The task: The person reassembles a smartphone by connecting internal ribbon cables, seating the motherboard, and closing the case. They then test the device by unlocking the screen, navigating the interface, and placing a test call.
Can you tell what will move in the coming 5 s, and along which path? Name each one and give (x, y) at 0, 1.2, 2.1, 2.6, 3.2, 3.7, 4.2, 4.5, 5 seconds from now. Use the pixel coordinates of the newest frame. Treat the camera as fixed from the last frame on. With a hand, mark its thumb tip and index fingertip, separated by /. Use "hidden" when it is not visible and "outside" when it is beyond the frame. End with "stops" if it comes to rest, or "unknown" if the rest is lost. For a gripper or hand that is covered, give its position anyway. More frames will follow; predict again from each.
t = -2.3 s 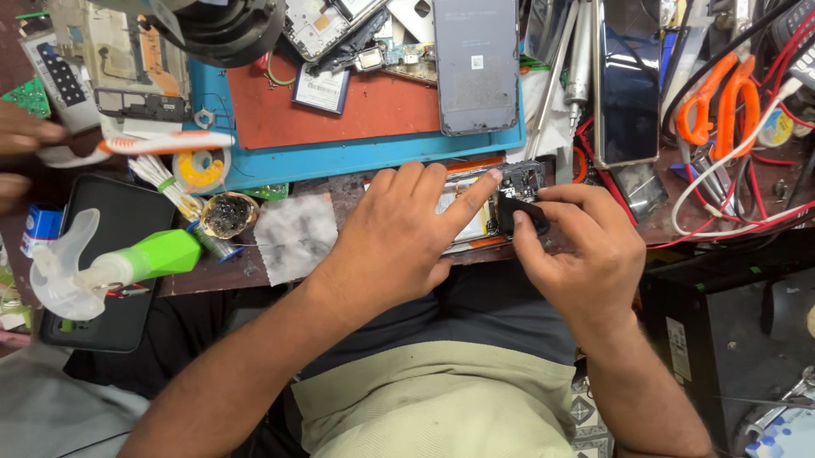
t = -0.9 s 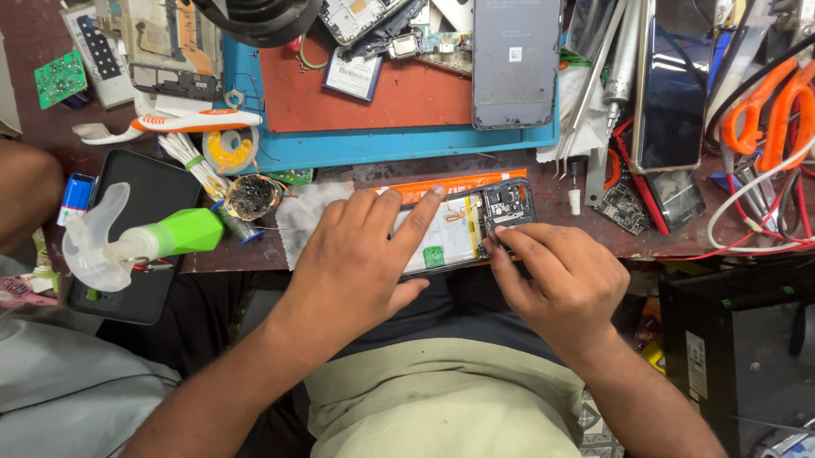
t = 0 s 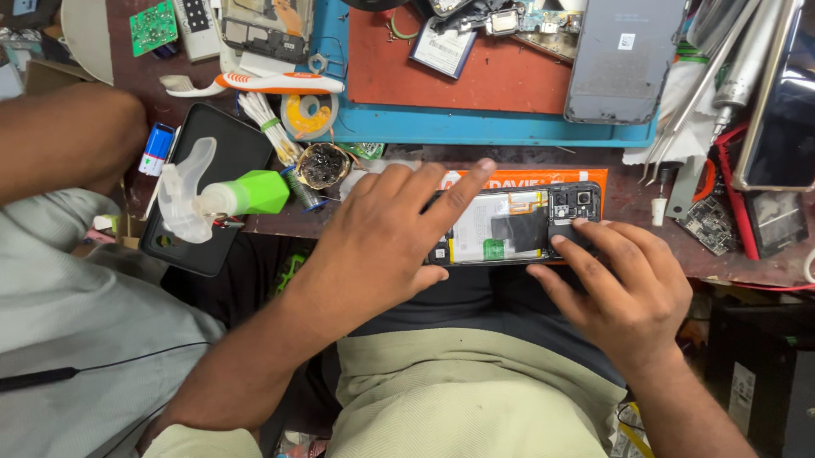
black smartphone with open back: (499, 225) (505, 225) (522, 223) (523, 223) (528, 231) (546, 223) (537, 240) (541, 242) (557, 250)
left hand: (440, 277)/(486, 164) (440, 260)/(497, 180) (518, 279)/(520, 186) (518, 278)/(520, 189) (512, 240)/(525, 201) (533, 243)/(525, 208) (524, 248)/(521, 238) (524, 246)/(528, 239) (553, 261)/(550, 238)
right hand: (539, 262)/(561, 238) (529, 272)/(536, 261) (577, 271)/(594, 192) (571, 268)/(592, 191) (566, 267)/(605, 189) (598, 236)/(615, 210) (573, 251)/(568, 225) (574, 251)/(567, 229) (568, 258)/(570, 235)

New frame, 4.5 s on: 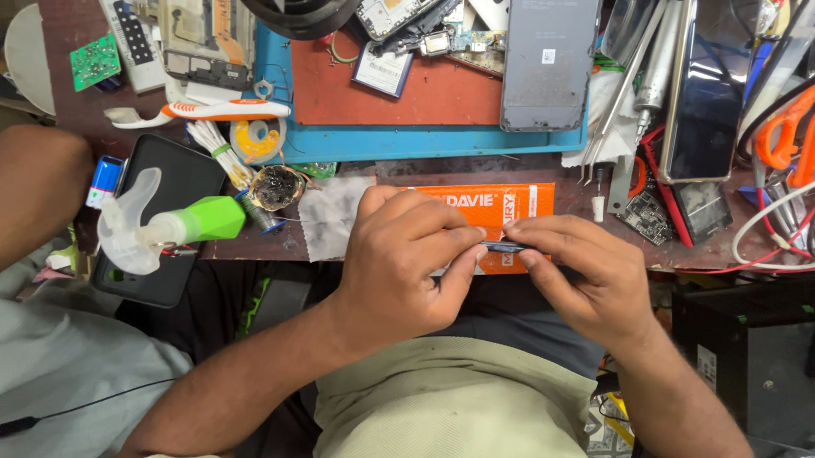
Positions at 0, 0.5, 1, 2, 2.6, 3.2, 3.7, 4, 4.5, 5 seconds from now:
black smartphone with open back: (494, 247) (509, 252) (513, 255) (472, 244) (443, 242) (442, 235) (463, 257) (489, 263) (537, 273) (516, 261)
left hand: (477, 251)/(479, 245) (505, 263)/(499, 242) (500, 263)/(501, 249) (450, 238)/(448, 212) (421, 252)/(414, 230) (406, 237)/(402, 219) (454, 264)/(445, 250) (523, 302)/(536, 272) (533, 299)/(522, 274) (497, 281)/(497, 246)
right hand: (527, 253)/(518, 232) (522, 260)/(521, 238) (544, 255)/(553, 241) (494, 248)/(499, 229) (469, 247)/(469, 231) (478, 244)/(482, 229) (485, 244)/(484, 225) (517, 243)/(517, 228) (543, 283)/(550, 241) (563, 278)/(562, 239)

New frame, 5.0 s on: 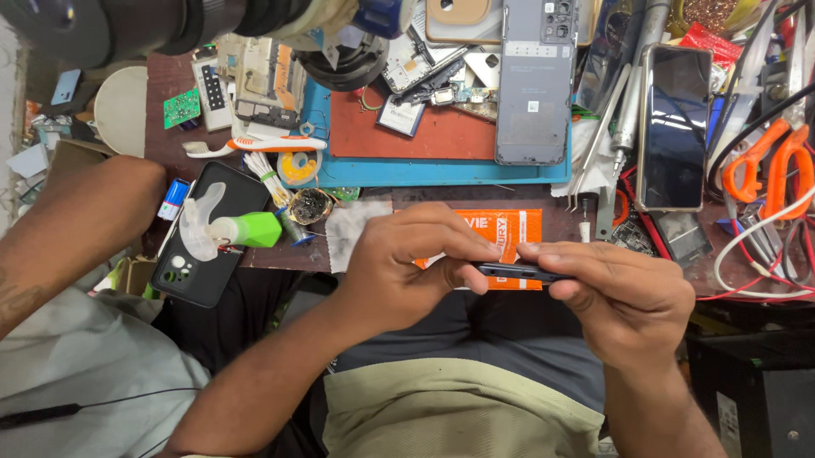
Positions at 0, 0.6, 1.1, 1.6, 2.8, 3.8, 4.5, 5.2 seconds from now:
black smartphone with open back: (507, 270) (543, 261) (462, 262) (459, 266) (419, 261) (427, 261) (447, 260) (453, 252)
left hand: (490, 285)/(490, 254) (520, 262)/(527, 239) (487, 279)/(485, 268) (441, 271)/(444, 268) (408, 275)/(398, 246) (405, 264)/(398, 237) (379, 267)/(366, 271) (391, 249)/(372, 262)
right hand: (549, 287)/(548, 254) (616, 280)/(605, 257) (513, 277)/(512, 255) (469, 279)/(471, 256) (437, 263)/(441, 251) (441, 264)/(447, 249) (417, 291)/(421, 263) (565, 176)/(597, 157)

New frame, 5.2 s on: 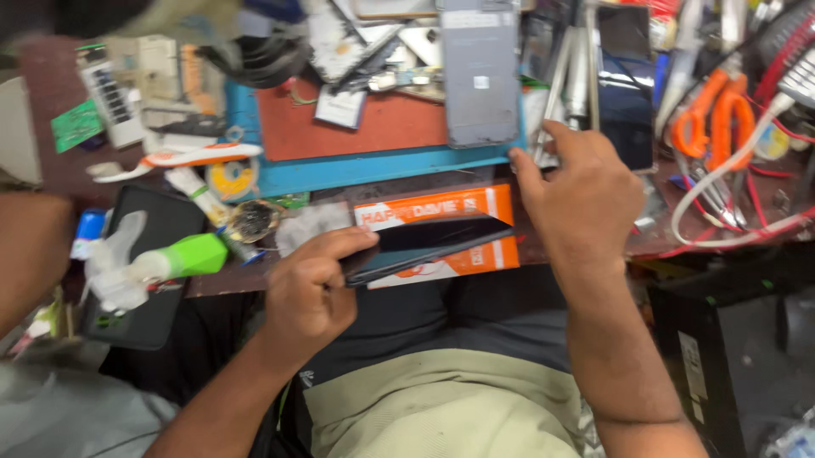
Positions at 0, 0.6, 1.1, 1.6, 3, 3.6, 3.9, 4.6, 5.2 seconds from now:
black smartphone with open back: (420, 248) (414, 225) (435, 253) (444, 242) (434, 237) (433, 227) (429, 225) (407, 179) (410, 145)
curved metal tweezers: (556, 87) (640, 117) (656, 139) (575, 265) (531, 289) (516, 246) (506, 240) (513, 235) (475, 204)
stained white wipe: (537, 121) (555, 160) (506, 171) stops
left hand: (354, 254)/(334, 272) (360, 242)/(342, 257) (366, 270)/(349, 286) (369, 254)/(357, 258) (376, 243)/(360, 248) (376, 240)/(363, 238) (373, 237)/(358, 241) (374, 269)/(372, 281) (405, 237)/(386, 242)
right hand: (522, 152)/(552, 128) (634, 161)/(641, 131) (665, 143)/(666, 136) (589, 265)/(590, 236) (469, 281)/(527, 261) (483, 244)/(517, 236) (489, 244)/(517, 234) (472, 260)/(496, 254) (436, 225)/(465, 206)

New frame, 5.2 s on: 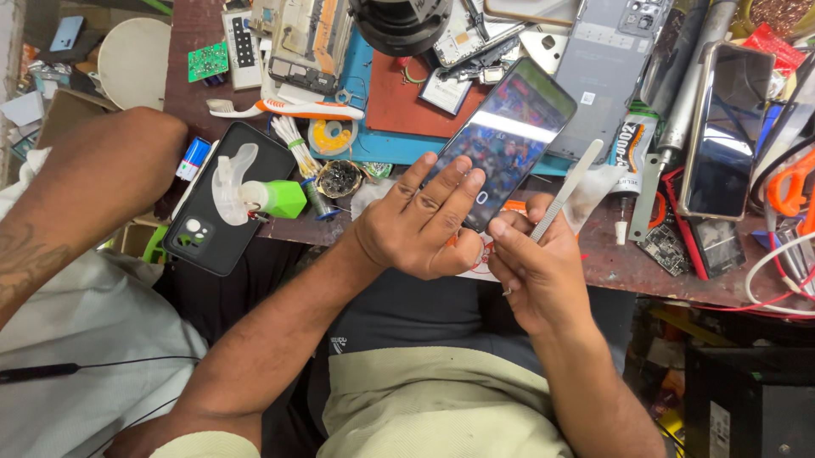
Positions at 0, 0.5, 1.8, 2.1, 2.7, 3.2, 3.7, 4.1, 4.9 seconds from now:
black smartphone with open back: (499, 144) (502, 143) (459, 153) (461, 154) (512, 253) (496, 229) (472, 234) (466, 234) (487, 246)
curved metal tweezers: (550, 214) (547, 196) (592, 156) (603, 156) (604, 303) (534, 259) (487, 251) (481, 262) (511, 265)
left hand: (472, 230)/(452, 231) (468, 223)/(455, 228) (404, 243)/(391, 254) (406, 229)/(389, 241) (460, 240)/(443, 232) (462, 238)/(469, 206) (452, 243)/(459, 217) (452, 241)/(458, 220) (473, 255)/(468, 236)
right hand: (501, 227)/(533, 216) (507, 227)/(518, 201) (517, 163)/(557, 171) (540, 158)/(571, 175) (564, 273)/(585, 255) (530, 258)/(523, 223) (495, 246)/(481, 228) (471, 237)/(483, 234) (520, 265)/(506, 241)

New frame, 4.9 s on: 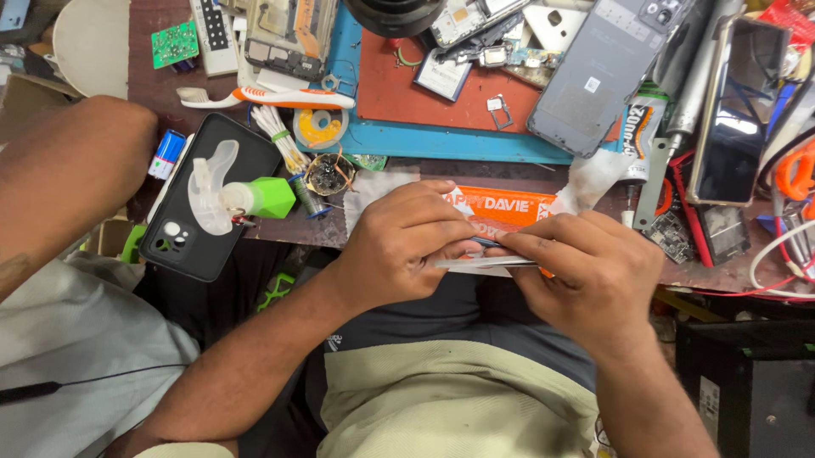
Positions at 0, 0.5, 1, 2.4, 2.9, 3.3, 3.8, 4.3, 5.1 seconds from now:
black smartphone with open back: (490, 242) (521, 238) (535, 232) (572, 273) (550, 294) (559, 278) (506, 253) (517, 254) (499, 254)
curved metal tweezers: (516, 261) (565, 263) (584, 241) (663, 331) (634, 352) (672, 341) (647, 345) (627, 303) (595, 310)
left hand: (476, 251)/(471, 232) (505, 254)/(498, 232) (499, 238)/(493, 225) (571, 304)/(586, 269) (554, 322)/(551, 280) (530, 304)/(548, 255) (551, 293)/(550, 283) (556, 274)/(549, 257) (494, 260)/(485, 250)
right hand: (524, 260)/(511, 236) (562, 246)/(558, 233) (585, 248)/(584, 222) (590, 318)/(610, 257) (565, 308)/(586, 271) (605, 296)/(617, 262) (592, 332)/(616, 272) (570, 281)/(589, 247) (565, 269)/(582, 250)

